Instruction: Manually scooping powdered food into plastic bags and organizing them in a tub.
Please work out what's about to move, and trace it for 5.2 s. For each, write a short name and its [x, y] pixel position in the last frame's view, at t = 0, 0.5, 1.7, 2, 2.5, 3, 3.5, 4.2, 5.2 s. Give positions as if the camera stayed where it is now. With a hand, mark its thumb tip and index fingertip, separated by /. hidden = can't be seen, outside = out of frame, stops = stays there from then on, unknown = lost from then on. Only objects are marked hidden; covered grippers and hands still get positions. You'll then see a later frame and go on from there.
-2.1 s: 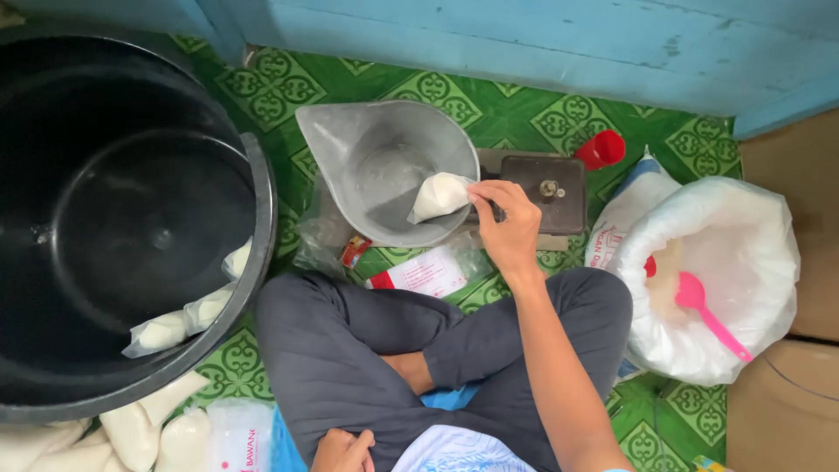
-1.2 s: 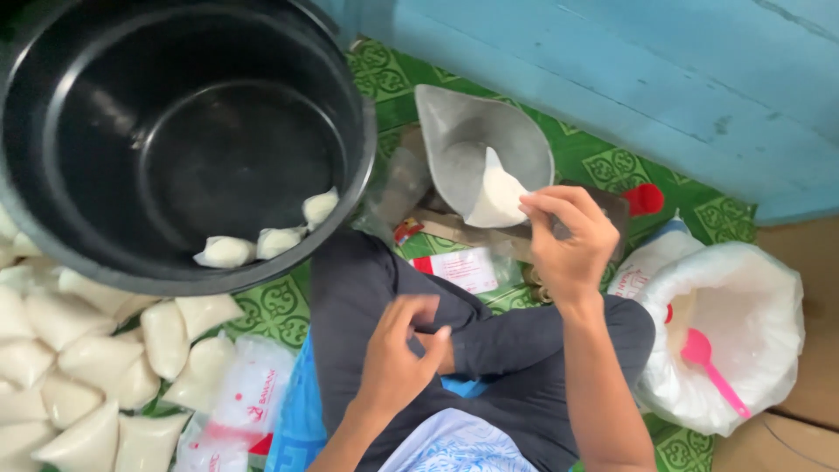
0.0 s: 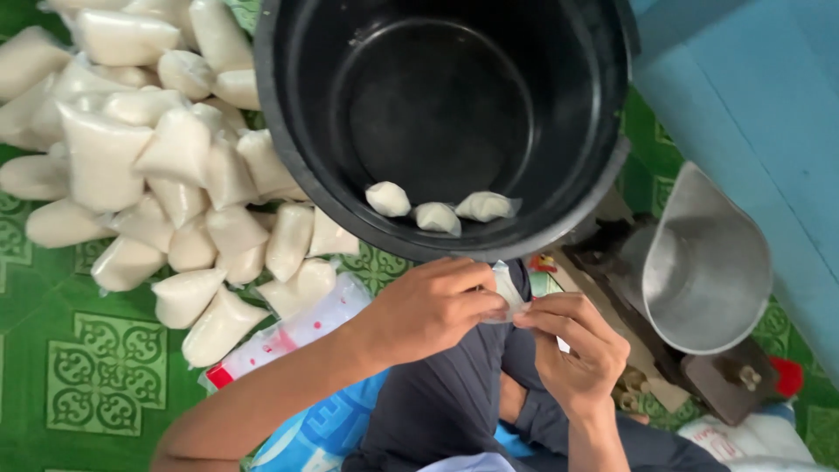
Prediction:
small plastic bag filled with white powder: [502, 291] [410, 186] [360, 170] [352, 161] [344, 132] stops
left hand: [492, 312]/[493, 312] [379, 182]/[381, 189] [332, 167]/[339, 162] [342, 145]/[327, 129] [448, 370]/[443, 346] [458, 410]/[461, 376] [462, 411]/[472, 377] [456, 414]/[466, 379] [453, 411]/[464, 380]
right hand: [533, 329]/[520, 320] [503, 332]/[510, 332] [477, 355]/[471, 347] [472, 346]/[465, 338] [468, 345]/[461, 338] [476, 355]/[476, 344] [566, 351]/[600, 348] [582, 372]/[577, 369] [583, 380]/[580, 384]

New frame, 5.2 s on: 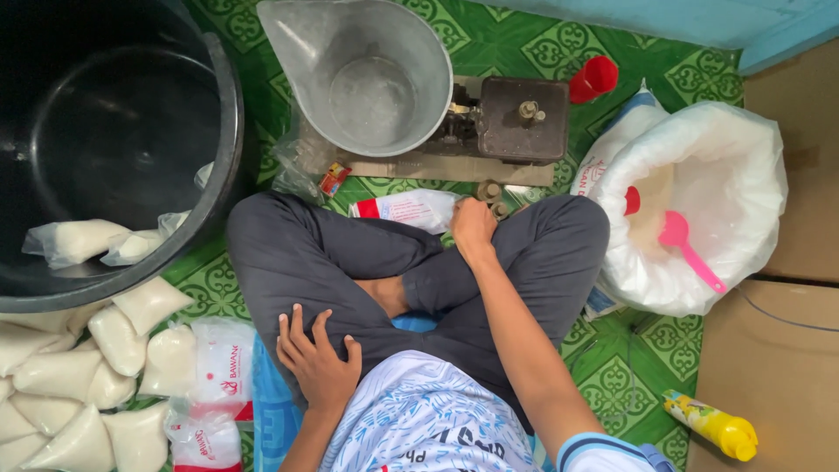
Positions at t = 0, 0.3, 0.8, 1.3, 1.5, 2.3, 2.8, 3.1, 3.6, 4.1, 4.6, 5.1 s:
clear plastic bag: hidden [458, 210] [434, 254] [463, 243] [479, 238] [586, 237] [627, 217] [622, 186] [616, 177] [613, 173] [616, 171] [609, 179]
red plastic scooping cup: [632, 201] [632, 201] [632, 201] [632, 201] [632, 201] [632, 201] [632, 201] [607, 204] [596, 207] [634, 195] [636, 182] [635, 205]
left hand: [346, 339]/[326, 313] [345, 339]/[327, 312] [439, 296]/[418, 242] [432, 257]/[435, 253] [443, 250]/[455, 256] [595, 270]/[588, 248] [619, 219]/[636, 208] [622, 203]/[640, 187] [624, 204]/[640, 190] [620, 205]/[636, 191] [618, 204]/[640, 187] [615, 210]/[629, 192]
right hand: [456, 211]/[461, 214] [470, 199]/[475, 198] [448, 279]/[446, 275] [528, 223]/[520, 218] [540, 226]/[541, 212] [595, 257]/[597, 257] [646, 221]/[644, 216] [596, 214]/[618, 206] [590, 223]/[614, 207] [617, 208]/[653, 193] [615, 186]/[652, 179] [630, 200]/[641, 211]

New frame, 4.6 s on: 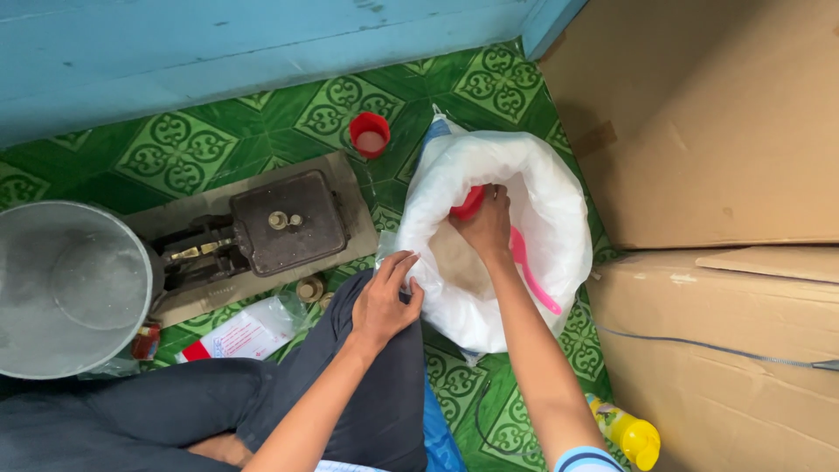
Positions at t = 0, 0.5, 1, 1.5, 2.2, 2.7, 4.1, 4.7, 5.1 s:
clear plastic bag: [391, 248] [393, 253] [451, 254] [459, 252] [456, 254] [454, 256] [460, 256] stops
red plastic scooping cup: [468, 202] [475, 228] [506, 246] [500, 259] [492, 269] [490, 274] [500, 257] [487, 260] [485, 293]
left hand: [411, 278]/[420, 255] [415, 281]/[419, 257] [440, 272]/[442, 240] [458, 267]/[453, 234] [463, 269]/[458, 236] [464, 268]/[463, 252] [448, 276]/[455, 241] [452, 277]/[464, 246] [450, 276]/[458, 260]
right hand: [447, 217]/[482, 191] [462, 230]/[489, 225] [503, 243]/[528, 240] [479, 253]/[526, 247] [458, 263]/[522, 247] [455, 267]/[523, 242] [480, 261]/[520, 235] [481, 249]/[504, 232] [475, 252]/[476, 248]

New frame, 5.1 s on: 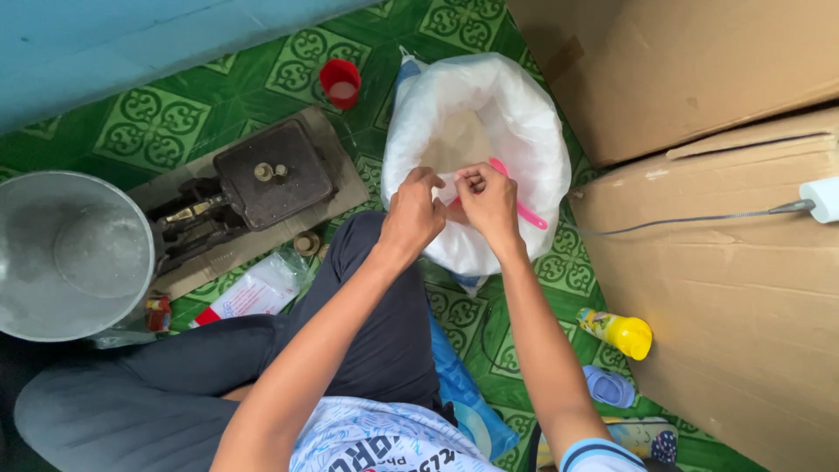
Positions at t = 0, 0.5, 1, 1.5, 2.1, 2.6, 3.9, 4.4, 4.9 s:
clear plastic bag: [447, 189] [450, 186] [450, 183] [431, 187] [426, 177] [426, 177] [443, 174] stops
red plastic scooping cup: [458, 201] [458, 201] [458, 201] [467, 182] [468, 140] [455, 164] [482, 159] [478, 160] [472, 158]
left hand: [435, 204]/[442, 188] [449, 195]/[441, 192] [434, 193]/[445, 172] [424, 203]/[430, 172] [427, 195]/[425, 159] [427, 195]/[426, 158] [453, 191]/[445, 154] [454, 194]/[444, 156] [456, 185]/[447, 163]
right hand: [459, 182]/[459, 179] [466, 181]/[464, 180] [473, 166]/[470, 166] [460, 209]/[486, 172] [460, 162]/[484, 135] [441, 189]/[470, 166] [460, 171]/[508, 156] [447, 177]/[504, 156] [441, 178]/[504, 146]

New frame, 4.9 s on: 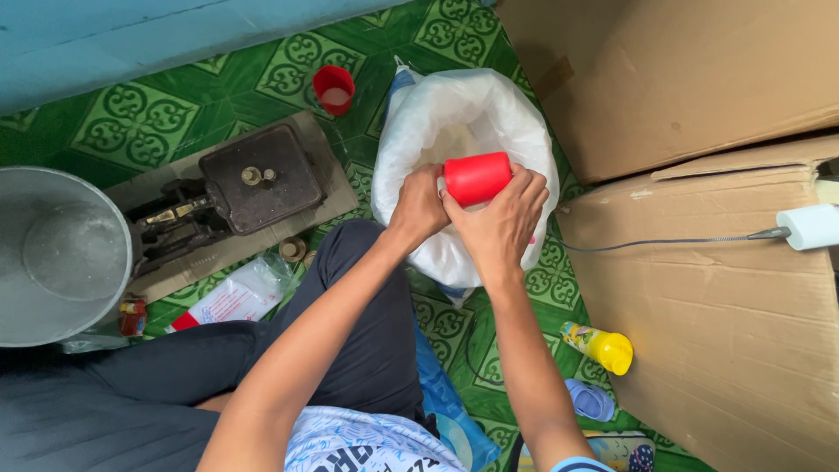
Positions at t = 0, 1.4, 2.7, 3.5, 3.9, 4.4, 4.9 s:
red plastic scooping cup: [477, 178] [456, 209] [448, 216] [448, 216] [448, 216] [447, 203] [451, 195]
left hand: [456, 199]/[448, 176] [434, 216]/[435, 183] [435, 220]/[438, 187] [425, 192]/[435, 175] [430, 198]/[441, 173] [429, 197]/[429, 169] [423, 197]/[423, 170]
right hand: [443, 193]/[508, 165] [453, 219]/[479, 192] [443, 200]/[449, 187] [469, 182]/[471, 184] [463, 193]/[471, 175] [435, 225]/[462, 199] [433, 223]/[466, 197]

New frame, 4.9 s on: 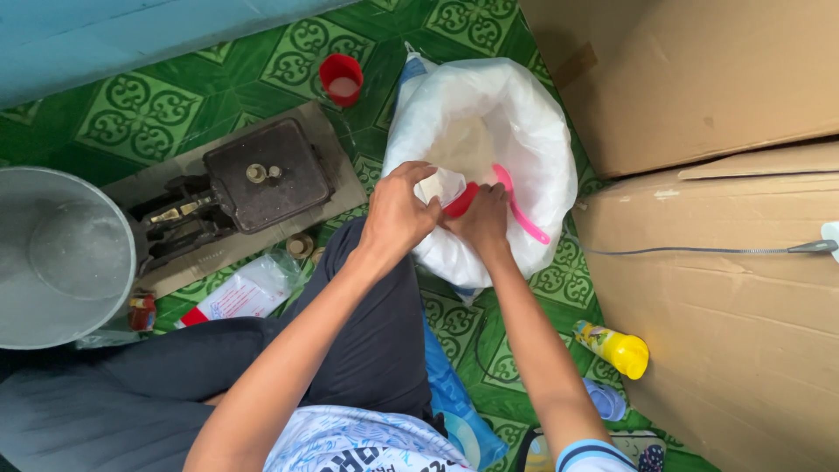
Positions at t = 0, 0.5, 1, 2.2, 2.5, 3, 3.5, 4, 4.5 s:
red plastic scooping cup: [461, 199] [463, 169] [475, 183] [489, 201] [488, 200] [487, 200] [490, 194] [475, 177] [460, 192]
left hand: [432, 201]/[433, 172] [434, 204]/[437, 173] [436, 208]/[439, 169] [461, 208]/[455, 161] [464, 208]/[461, 161] [467, 205]/[466, 168] [462, 209]/[459, 168] [440, 215]/[441, 168] [434, 209]/[434, 165]
right hand: [441, 223]/[475, 196] [457, 199]/[480, 172] [466, 183]/[485, 191] [468, 190]/[526, 174] [462, 186]/[525, 171] [455, 186]/[525, 165] [463, 186]/[528, 164] [467, 184]/[502, 168] [447, 218]/[481, 193]

